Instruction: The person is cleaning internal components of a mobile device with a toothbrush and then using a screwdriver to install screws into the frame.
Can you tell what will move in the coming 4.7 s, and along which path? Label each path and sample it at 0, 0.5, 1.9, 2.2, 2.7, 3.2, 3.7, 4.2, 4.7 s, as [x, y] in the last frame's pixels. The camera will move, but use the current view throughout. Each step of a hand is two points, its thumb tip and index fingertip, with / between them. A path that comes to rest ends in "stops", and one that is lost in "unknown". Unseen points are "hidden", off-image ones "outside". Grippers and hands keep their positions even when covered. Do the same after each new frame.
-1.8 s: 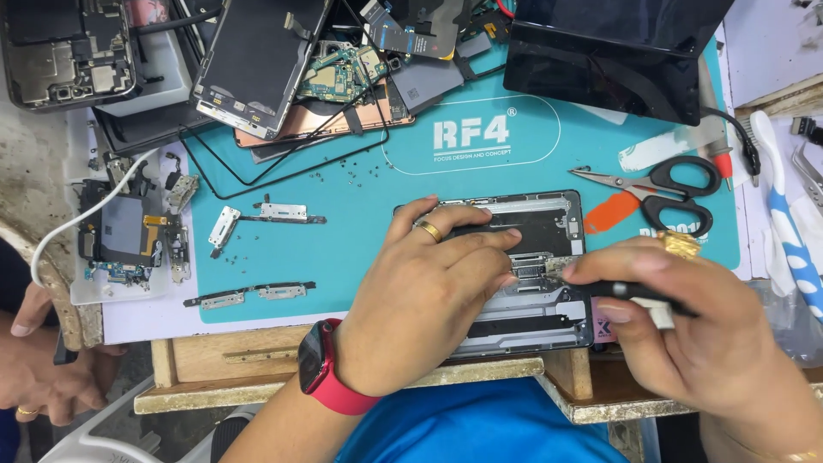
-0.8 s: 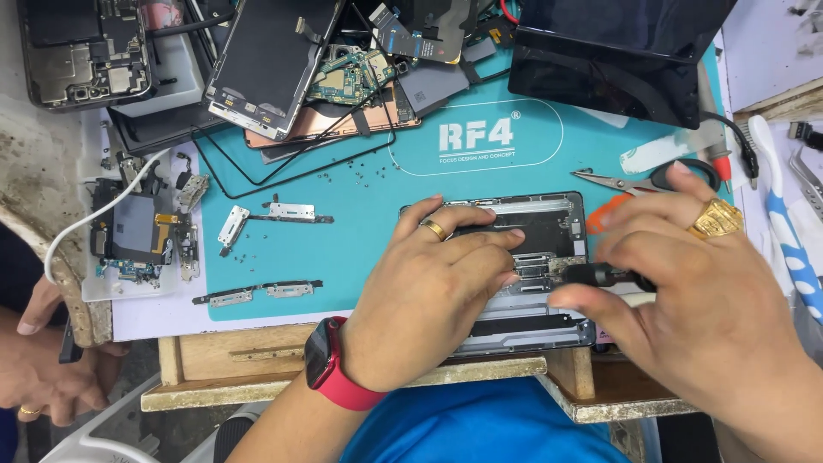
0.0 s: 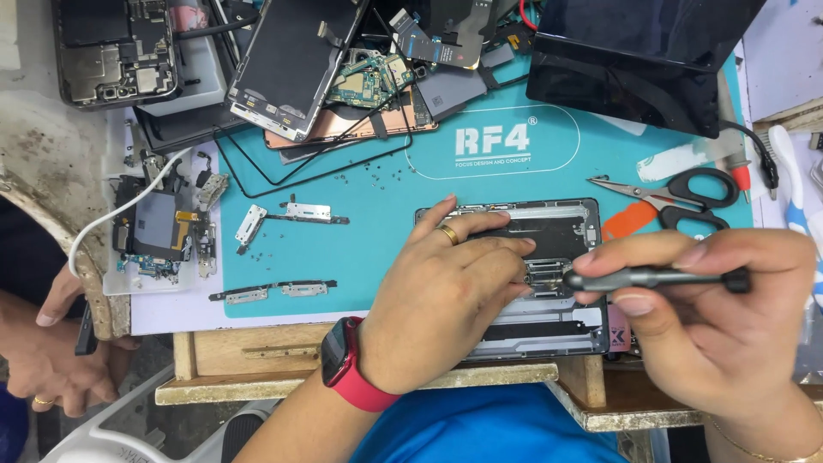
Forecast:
dark grey precision screwdriver: [649, 278] [633, 280] [628, 287] [628, 288] [707, 274] [699, 282] [679, 285] [667, 282] [664, 282]
left hand: [528, 286]/[513, 285] [529, 284]/[512, 284] [527, 283]/[509, 286] [527, 282]/[508, 284] [531, 284]/[532, 272] [538, 305]/[561, 267] [547, 319]/[562, 269] [527, 298]/[548, 256] [523, 307]/[539, 268]
right hand: [633, 296]/[703, 267] [613, 296]/[671, 267] [615, 308]/[661, 276] [615, 309]/[661, 276] [684, 281]/[753, 230] [676, 290]/[735, 241] [652, 303]/[690, 258] [619, 312]/[679, 287] [619, 298]/[678, 289]

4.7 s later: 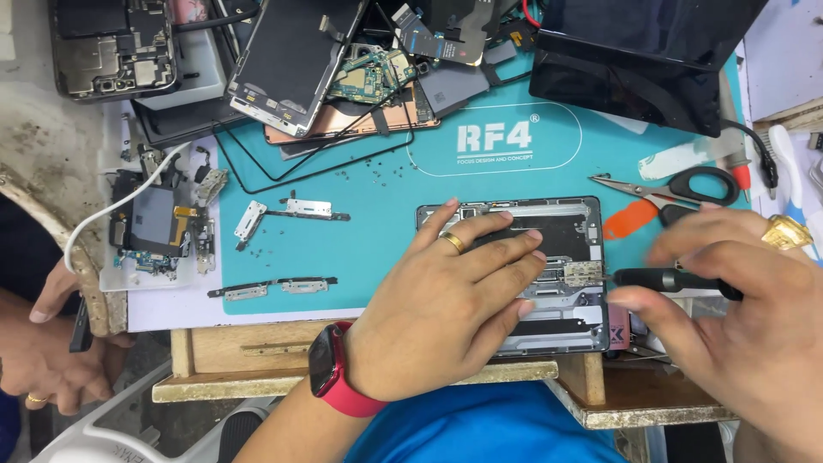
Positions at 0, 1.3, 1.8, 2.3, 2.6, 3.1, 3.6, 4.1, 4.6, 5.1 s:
dark grey precision screwdriver: [669, 279] [487, 139] [633, 246] [644, 250] [631, 253] [648, 251] [676, 267] [632, 275] [637, 269] [639, 269]
left hand: [528, 304]/[544, 265] [500, 281]/[496, 276] [519, 267]/[516, 245] [515, 264]/[511, 258] [517, 263]/[511, 259] [515, 263]/[511, 253] [530, 287]/[526, 283] [529, 287]/[522, 282] stops
right hand: [623, 295]/[683, 286] [507, 136]/[523, 126] [649, 256]/[678, 221] [661, 262]/[691, 225] [646, 261]/[673, 227] [667, 262]/[697, 228] [670, 274]/[701, 223] [616, 289]/[631, 281] [610, 290]/[632, 278] [620, 286]/[649, 264]

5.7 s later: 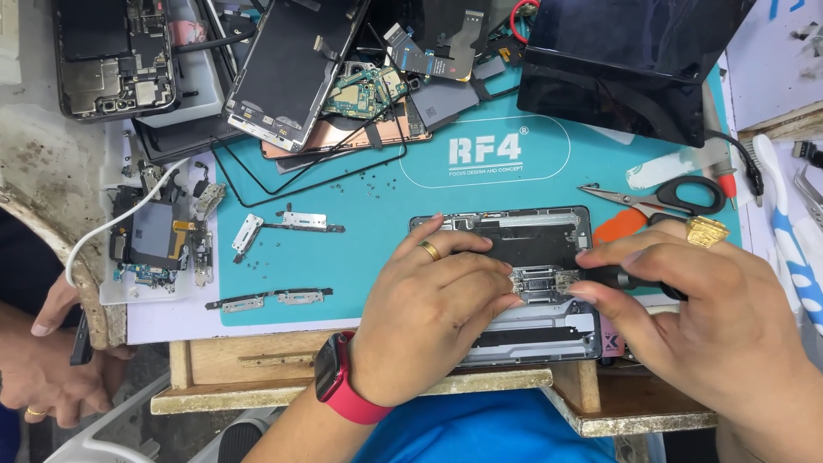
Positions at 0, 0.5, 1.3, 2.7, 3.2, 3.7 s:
dark grey precision screwdriver: [625, 277] [625, 292] [690, 278] [671, 271] [667, 272] [659, 274]
left hand: [521, 296]/[504, 294] [522, 297]/[507, 289] [521, 295]/[507, 290] [513, 299]/[485, 298] [515, 289]/[499, 291] [520, 294]/[502, 297]
right hand: [581, 295]/[623, 291] [614, 309]/[670, 279] [663, 292]/[722, 258] [632, 298]/[681, 275] [618, 295]/[668, 266] [618, 287]/[681, 268]

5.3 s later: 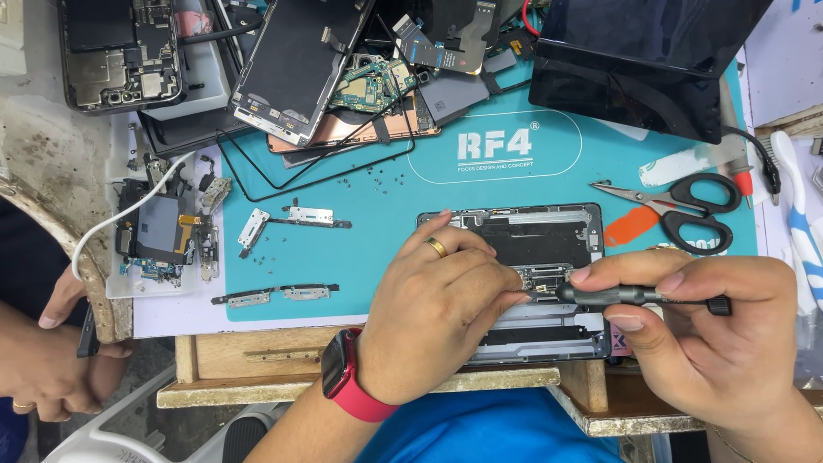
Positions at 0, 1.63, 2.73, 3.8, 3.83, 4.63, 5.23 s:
dark grey precision screwdriver: [637, 296] [681, 307] [660, 301] [639, 298] [639, 298] [689, 294] [676, 294]
left hand: [528, 292]/[512, 291] [693, 340]/[667, 343] [532, 293]/[517, 296] [533, 296]/[514, 301] [533, 296]/[513, 301] [520, 282]/[530, 272] [520, 282]/[529, 280]
right hand: [627, 315]/[673, 282] [636, 324]/[690, 289] [646, 317]/[675, 302] [614, 312]/[683, 281] [614, 312]/[684, 281] [654, 303]/[730, 251] [646, 304]/[709, 255]

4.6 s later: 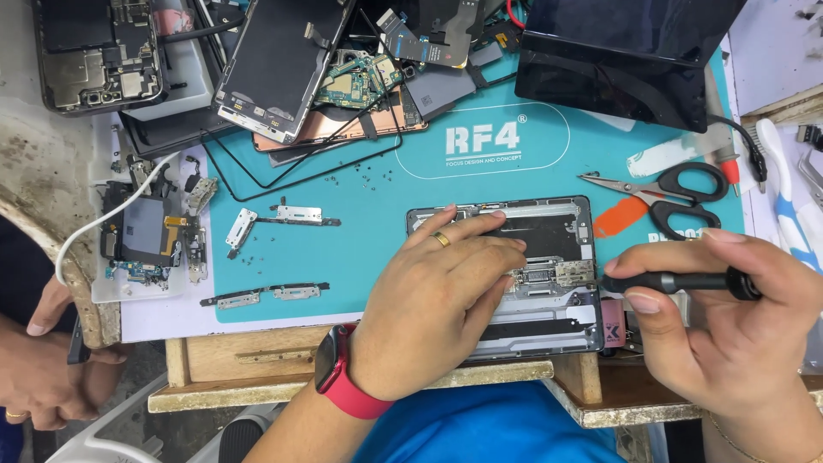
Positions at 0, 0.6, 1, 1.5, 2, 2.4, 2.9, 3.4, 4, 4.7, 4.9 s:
dark grey precision screwdriver: [674, 283] [662, 283] [640, 301] [639, 288] [623, 292] [617, 305] [629, 284] [628, 289] [628, 296] [732, 284] [769, 249]
left hand: [507, 275]/[518, 266] [508, 275]/[517, 273] [506, 274]/[515, 272] [505, 274]/[515, 269] [506, 274]/[516, 268] [506, 274]/[515, 270] [506, 274]/[516, 271] [507, 276]/[515, 268] [507, 295]/[533, 281] [542, 306]/[562, 310] [578, 410]/[571, 416]
right hand: [641, 292]/[713, 238] [633, 294]/[692, 243] [629, 316]/[637, 268] [597, 320]/[651, 287] [608, 313]/[631, 314] [622, 317]/[628, 315] [592, 309]/[632, 294] [592, 314]/[643, 301] [597, 313]/[620, 316] [728, 291]/[787, 261] [766, 251]/[715, 222]

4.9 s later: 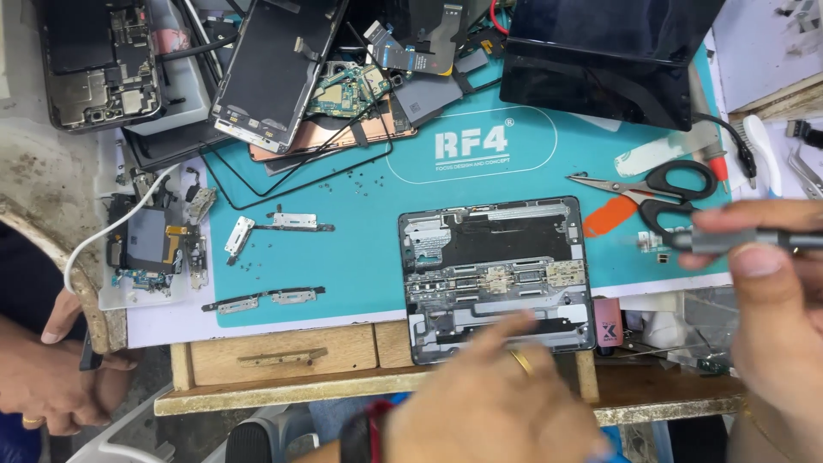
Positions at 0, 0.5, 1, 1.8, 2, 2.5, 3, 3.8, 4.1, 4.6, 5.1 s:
dark grey precision screwdriver: [752, 240] [444, 177] [440, 177] [650, 250] [650, 247] [655, 245] [651, 247] [672, 281] [667, 281] [646, 277] [648, 278]
left hand: [568, 403]/[563, 410] [537, 438]/[545, 450] [507, 409]/[497, 418] [524, 262]/[519, 257] [521, 258]/[517, 260] [521, 259]/[514, 261] [518, 258]/[511, 260] [508, 267]/[498, 276] [507, 265]/[499, 274] [506, 266]/[498, 275] [506, 265]/[501, 268]
right hand: [748, 242]/[702, 215] [461, 184]/[465, 173] [462, 181]/[468, 170] [669, 258]/[695, 219] [668, 254]/[694, 215] [677, 250]/[702, 210] [672, 252]/[698, 214] [674, 294]/[707, 250] [667, 289]/[693, 243] [615, 301]/[648, 253] [626, 307]/[644, 262]

